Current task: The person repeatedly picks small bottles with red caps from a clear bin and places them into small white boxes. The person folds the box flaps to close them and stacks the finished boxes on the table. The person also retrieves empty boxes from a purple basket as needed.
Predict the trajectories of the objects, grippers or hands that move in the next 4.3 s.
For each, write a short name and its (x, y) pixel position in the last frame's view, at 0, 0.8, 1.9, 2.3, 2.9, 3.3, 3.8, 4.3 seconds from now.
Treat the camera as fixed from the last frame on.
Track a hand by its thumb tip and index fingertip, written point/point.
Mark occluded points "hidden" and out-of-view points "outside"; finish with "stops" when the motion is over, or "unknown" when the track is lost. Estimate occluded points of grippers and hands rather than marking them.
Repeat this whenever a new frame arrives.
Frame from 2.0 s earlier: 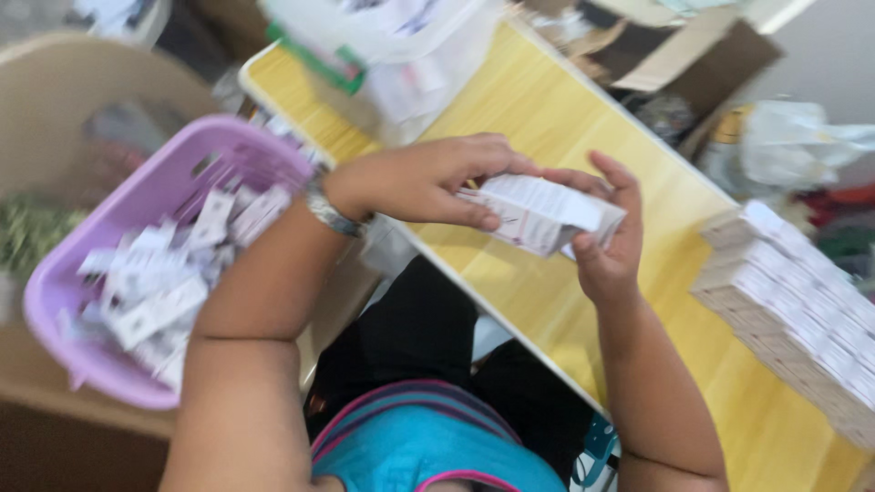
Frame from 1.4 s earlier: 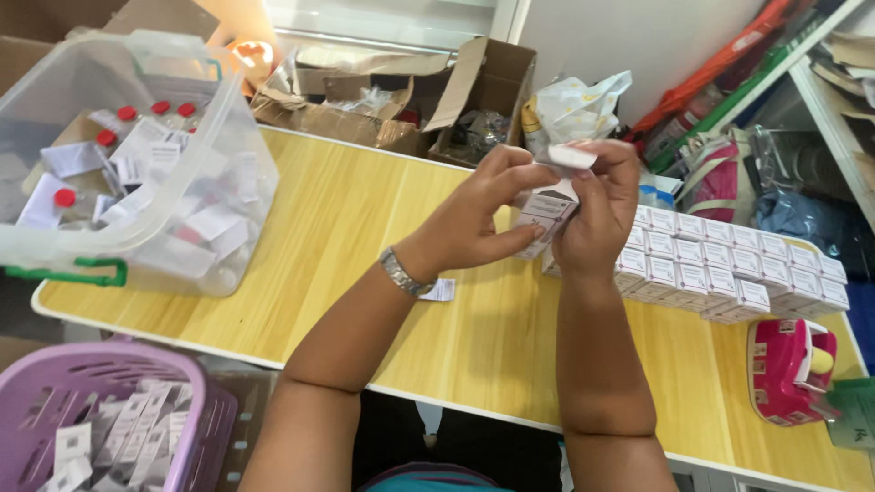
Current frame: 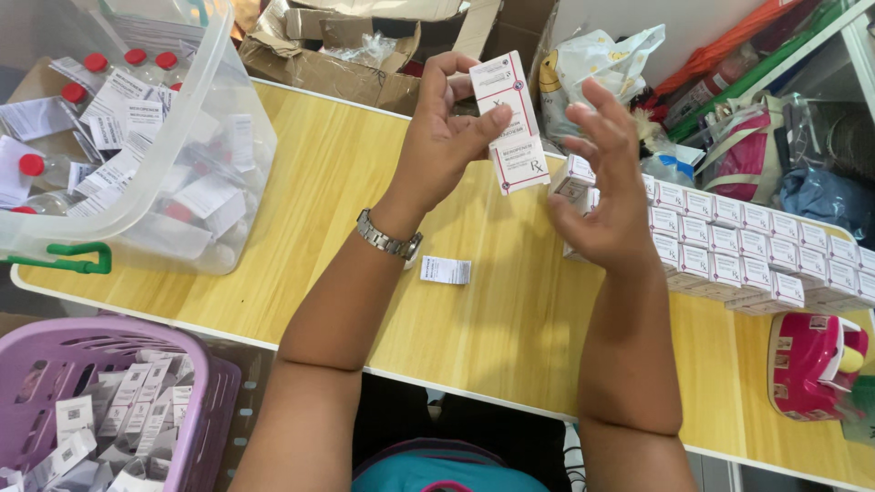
small white medicine box: (510, 123) (571, 147) (553, 141) (522, 119) (388, 148) (387, 151) (417, 166) (461, 205)
small glass bottle with red cap: hidden hidden hidden (406, 251) (406, 251) (404, 251) (446, 225) (485, 207)
folded paper leaflet: (446, 271) (446, 271) (446, 271) (446, 271) (451, 218) (388, 235) (424, 222) (447, 209)
left hand: (512, 116)/(487, 67) (538, 187)/(523, 147) (545, 186)/(564, 91) (515, 168)/(514, 83) (400, 172)/(378, 119) (402, 174)/(380, 122) (426, 193)/(413, 140) (463, 236)/(464, 189)
right hand: (548, 189)/(579, 112) (597, 135)/(587, 139) (589, 137)/(591, 105) (543, 155)/(533, 124) (452, 233)/(462, 225) (411, 242)/(404, 225) (436, 248)/(438, 214) (479, 231)/(480, 191)

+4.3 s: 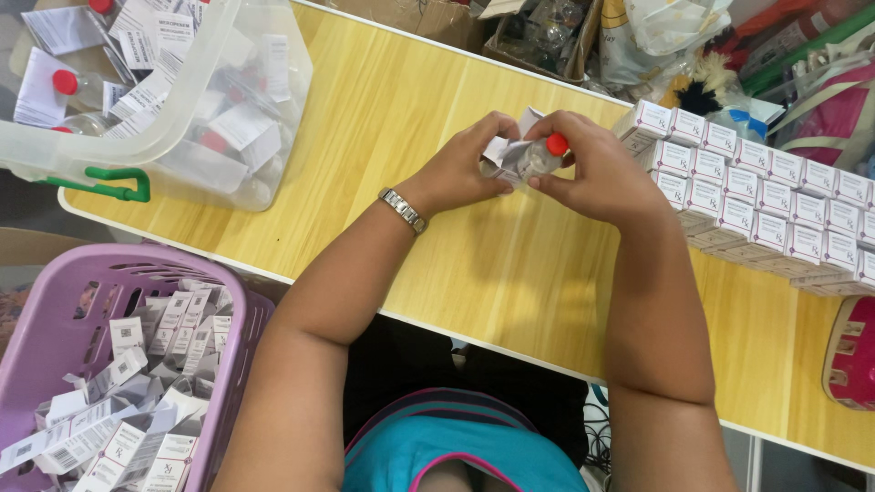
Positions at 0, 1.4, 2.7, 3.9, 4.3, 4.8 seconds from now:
small white medicine box: (513, 154) (516, 139) stops
small glass bottle with red cap: (543, 156) (526, 125) (528, 126) (519, 140) (528, 132) hidden
left hand: (512, 189)/(517, 137) (514, 169)/(499, 116) (512, 175)/(512, 98) (502, 167)/(510, 120) (515, 164)/(488, 102) (511, 167)/(507, 128)
right hand: (532, 183)/(538, 139) (521, 143)/(535, 92) (522, 144)/(537, 100) (492, 161)/(527, 123) (557, 130)/(562, 103) (534, 139)/(539, 107)

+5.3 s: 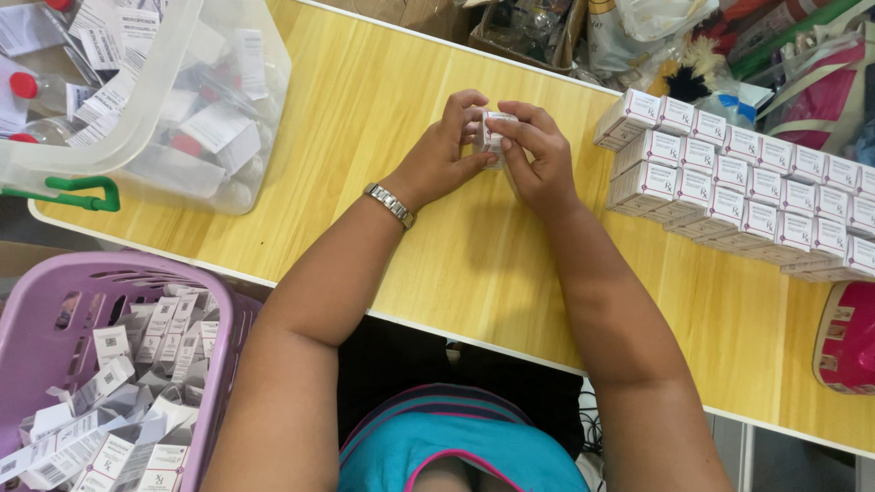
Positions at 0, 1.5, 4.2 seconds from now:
small white medicine box: (496, 137) (601, 151) (617, 163)
left hand: (492, 158)/(481, 102) (590, 167)/(587, 128) (204, 104)/(202, 95)
right hand: (509, 138)/(491, 121) (462, 173)/(460, 158) (396, 201)/(397, 188)

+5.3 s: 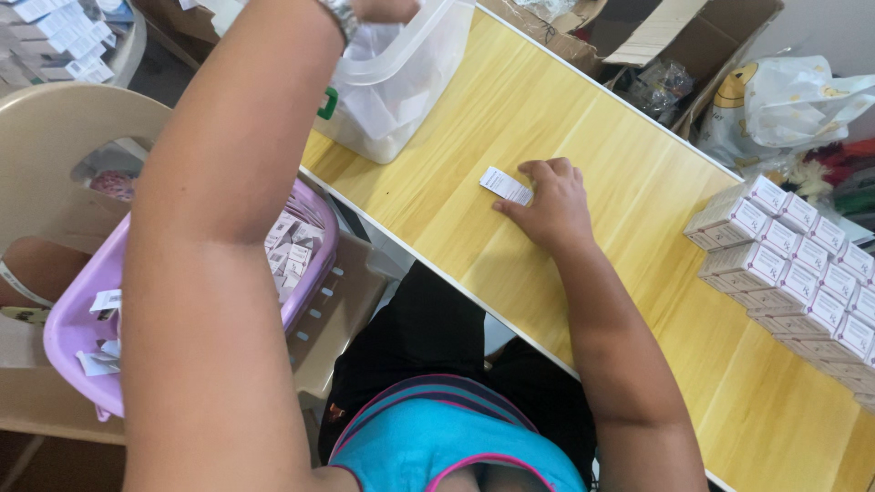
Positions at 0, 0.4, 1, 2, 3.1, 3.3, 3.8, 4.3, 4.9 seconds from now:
small white medicine box: hidden hidden hidden hidden (225, 187) (316, 222) (648, 121) (703, 133) (679, 150)
small glass bottle with red cap: hidden hidden (518, 191) (521, 173) stops
folded paper leaflet: (506, 186) (522, 171) (536, 193) (539, 165) stops
right hand: (501, 202)/(520, 172) (533, 173)/(538, 174) (550, 164)/(547, 161) (393, 301)/(385, 297) (404, 298)/(392, 291) (421, 272)/(418, 226) (677, 142)/(686, 130) (701, 145)/(761, 85) (692, 147)/(708, 118)

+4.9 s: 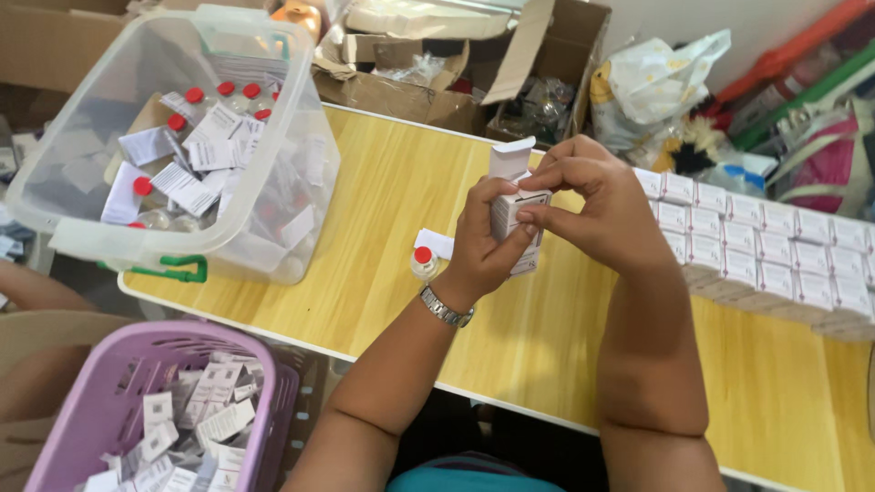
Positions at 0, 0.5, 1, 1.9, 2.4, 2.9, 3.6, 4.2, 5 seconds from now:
small white medicine box: (518, 219) (525, 218) (520, 217) (505, 212) (495, 194) (511, 165) (499, 177) (528, 189) (532, 190)
small glass bottle with red cap: (424, 262) (424, 262) (424, 262) (424, 262) (424, 262) (424, 262) (424, 262) (424, 262) (399, 238)
left hand: (530, 224)/(514, 184) (535, 229)/(515, 179) (531, 221)/(507, 166) (488, 179)/(517, 192) (475, 176)/(511, 180) (526, 203)/(523, 169) (502, 194)/(480, 157) (533, 220)/(513, 169) (537, 218)/(518, 168)
right hand: (526, 215)/(528, 185) (543, 178)/(542, 167) (536, 195)/(530, 182) (519, 222)/(510, 177) (521, 186)/(523, 176) (526, 161)/(541, 174) (521, 167)/(530, 157) (419, 283)/(437, 193) (406, 270)/(392, 224)

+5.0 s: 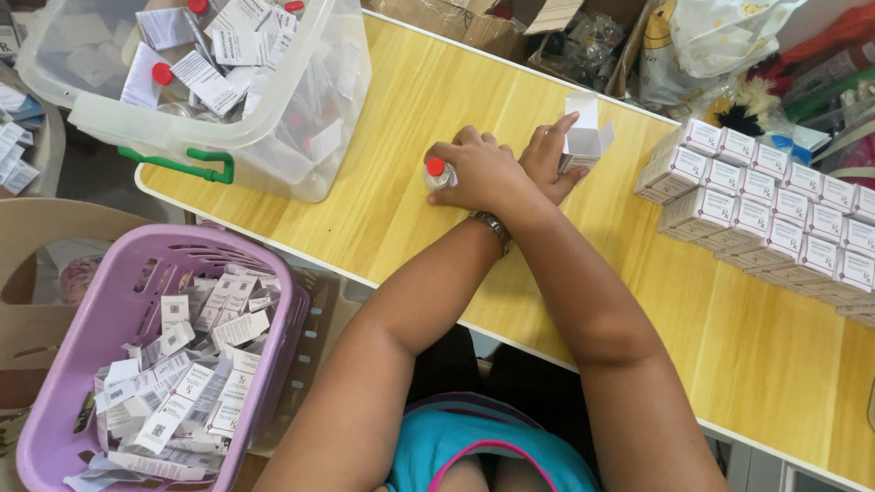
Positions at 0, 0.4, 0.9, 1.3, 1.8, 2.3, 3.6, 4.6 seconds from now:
small white medicine box: (584, 139) (587, 140) (569, 104) (567, 141) (567, 150) (564, 152) (573, 158) (577, 145)
small glass bottle with red cap: (437, 174) (454, 185) (527, 126) (632, 109) (619, 117) (586, 132) (581, 113) (614, 104)
folded paper leaflet: hidden hidden (501, 114) (599, 126) (590, 134) (570, 106) (555, 122) (594, 122)
left hand: (583, 171)/(573, 113) (584, 175)/(579, 114) (567, 160)/(572, 122) (576, 175)/(578, 135) (596, 181)/(572, 114) (594, 175)/(563, 117) (574, 151)/(557, 114) (591, 184)/(564, 99)
right hand: (440, 207)/(432, 158) (464, 211)/(453, 177) (506, 141)/(520, 107) (623, 98)/(615, 98) (626, 93)/(600, 107) (579, 130)/(569, 119) (596, 120)/(601, 73) (597, 116)/(625, 89)

